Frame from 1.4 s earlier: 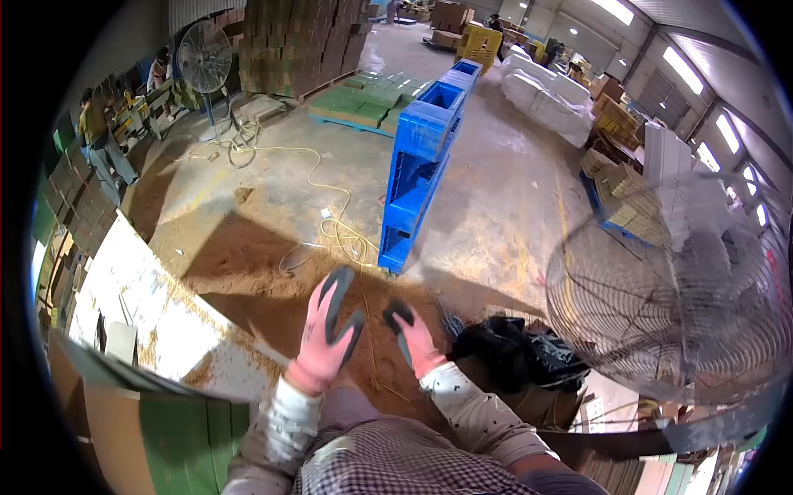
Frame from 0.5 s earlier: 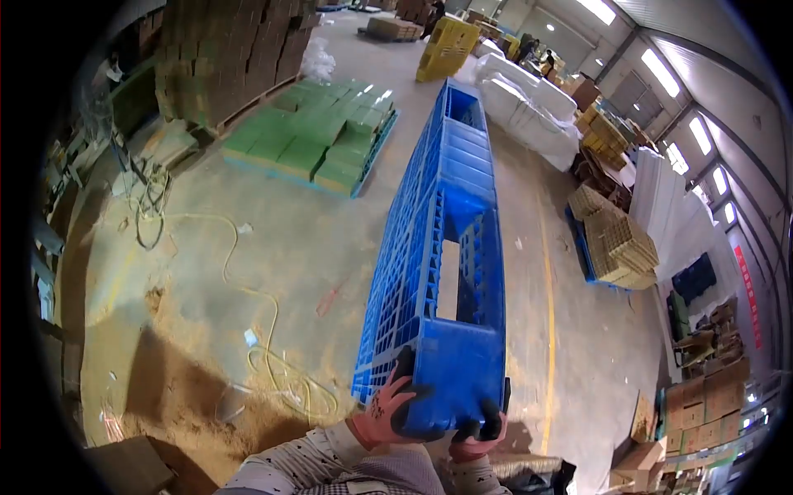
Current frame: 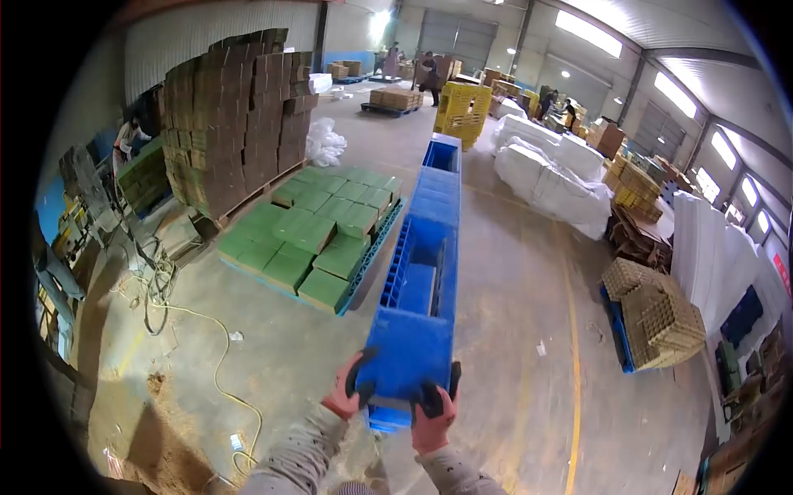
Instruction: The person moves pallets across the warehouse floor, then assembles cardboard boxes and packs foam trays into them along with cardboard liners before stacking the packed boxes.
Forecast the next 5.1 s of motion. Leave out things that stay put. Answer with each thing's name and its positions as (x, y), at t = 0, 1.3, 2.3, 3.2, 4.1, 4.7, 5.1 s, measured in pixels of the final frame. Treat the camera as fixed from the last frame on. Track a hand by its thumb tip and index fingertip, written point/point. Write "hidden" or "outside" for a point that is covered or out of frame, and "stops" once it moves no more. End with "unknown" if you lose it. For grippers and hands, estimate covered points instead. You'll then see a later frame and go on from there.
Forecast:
blue plastic pallet: (424, 266) (459, 103) (479, 92) (479, 90) (489, 90) stops
yellow plastic pallet: (462, 111) (462, 111) (462, 111) (470, 103) (480, 99) stops
left hand: (370, 386)/(361, 352) (449, 125)/(449, 117) (470, 95)/(469, 92) (460, 90)/(457, 91) (477, 91)/(474, 89) stops
right hand: (420, 402)/(430, 385) (458, 129)/(467, 126) (476, 104)/(482, 101) (481, 97)/(480, 100) (490, 98)/(494, 96) (488, 94)/(494, 93) (487, 94)/(488, 92)

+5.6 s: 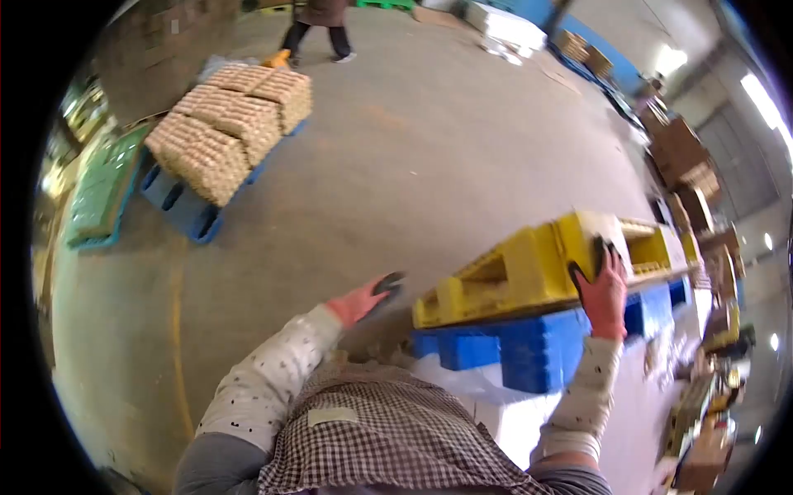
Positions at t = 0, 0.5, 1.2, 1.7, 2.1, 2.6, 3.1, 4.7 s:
yellow plastic pallet: (551, 266) (525, 231) hidden hidden hidden hidden hidden hidden
left hand: (388, 294)/(395, 280) (252, 419)/(262, 427) (315, 172)/(312, 179) (367, 121)/(365, 126) (347, 83)/(346, 90) (318, 55)/(316, 59) (276, 48)/(278, 51) (220, 85)/(220, 86)
right hand: (580, 268)/(606, 244) (586, 186)/(587, 186) (393, 86)/(392, 88) (422, 62)/(419, 63) (364, 30)/(362, 33) (373, 38)/(376, 40) (293, 18)/(294, 19) (227, 70)/(228, 71)

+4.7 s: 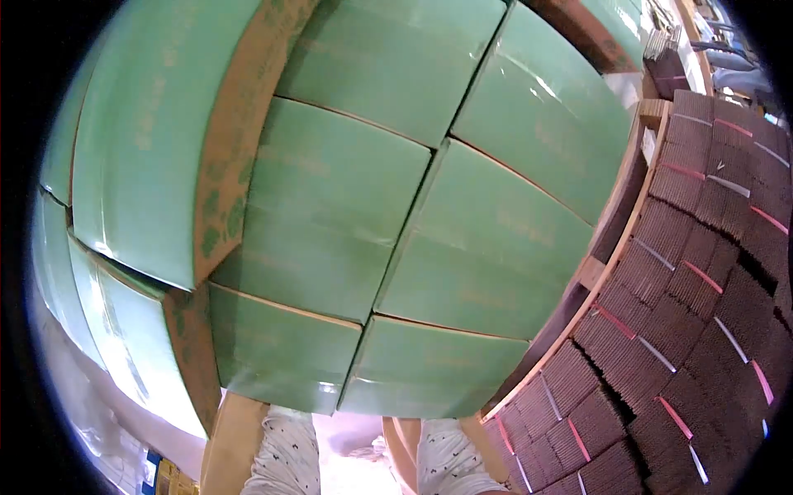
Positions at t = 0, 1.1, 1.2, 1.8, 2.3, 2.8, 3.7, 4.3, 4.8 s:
left hand: (272, 356)/(284, 344) outside outside unknown
right hand: (412, 372)/(413, 363) (594, 426)/(589, 419) (640, 428)/(634, 429) unknown

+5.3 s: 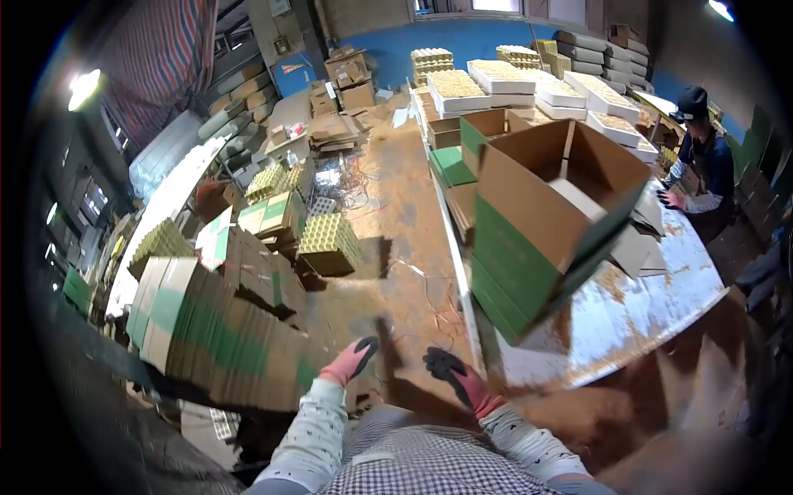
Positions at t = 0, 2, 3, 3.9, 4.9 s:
brown cardboard liner sheet: hidden hidden (504, 95) (477, 142) (586, 152)
brown cardboard liner sheet: hidden hidden (595, 143) (557, 146) (557, 146)
green and brown cardboard box: (486, 131) (486, 131) (486, 131) (480, 140) (597, 173)

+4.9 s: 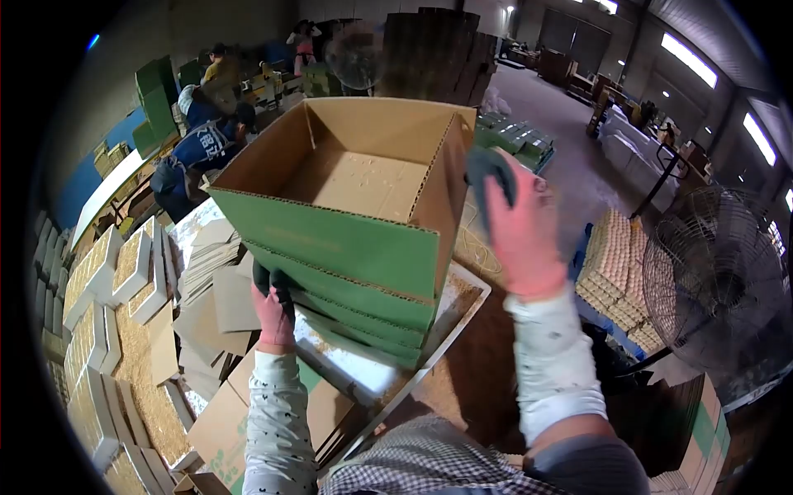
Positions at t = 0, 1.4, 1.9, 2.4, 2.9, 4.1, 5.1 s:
brown cardboard liner sheet: hidden (245, 299) (245, 299) (245, 299) (245, 299) (245, 299) (245, 433)
green and brown cardboard box: (235, 427) (198, 440) (225, 444) (209, 452) (207, 452) (201, 457) (201, 457)
white foam tray filled with husks: (89, 415) (89, 415) (89, 415) (89, 415) hidden (199, 455) hidden
left hand: (272, 272)/(266, 253) (163, 458)/(136, 434) (164, 410)/(148, 402) outside unknown
right hand: (440, 202)/(463, 176) (210, 448)/(171, 414) (205, 393)/(192, 367) (251, 464)/(237, 450) (252, 472)/(225, 457) (210, 427)/(207, 415) (212, 425)/(201, 404)

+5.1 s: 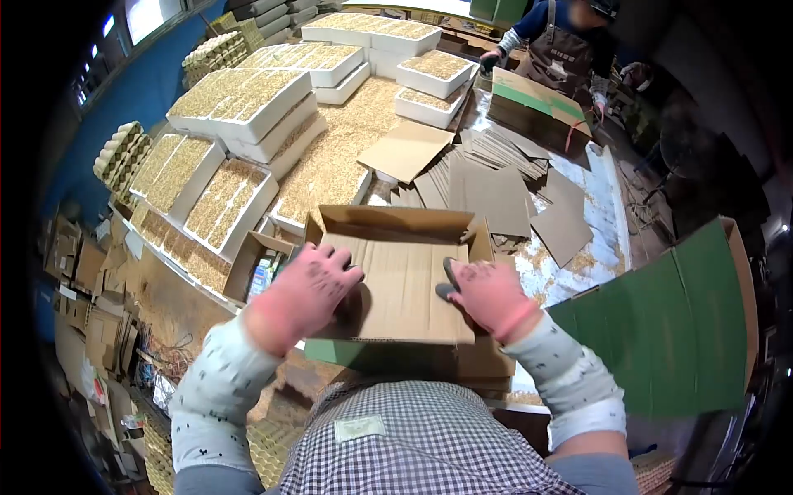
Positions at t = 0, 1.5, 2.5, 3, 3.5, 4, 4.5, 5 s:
green and brown cardboard box: (396, 295) hidden (773, 314) stops
green and brown cardboard box: hidden (502, 380) (490, 284) (411, 307) (438, 303) (364, 279) (338, 262) (353, 348)
white foam tray filled with husks: (229, 204) (229, 204) (229, 204) (229, 204) (229, 204) (229, 204) (217, 197) (374, 211)
left hand: (342, 310)/(359, 268) (678, 250)/(684, 222) (444, 242)/(449, 205) (355, 303)/(361, 257) (422, 230)/(411, 204) (280, 255)/(289, 245) (201, 225)/(193, 222) (265, 278)/(269, 248)

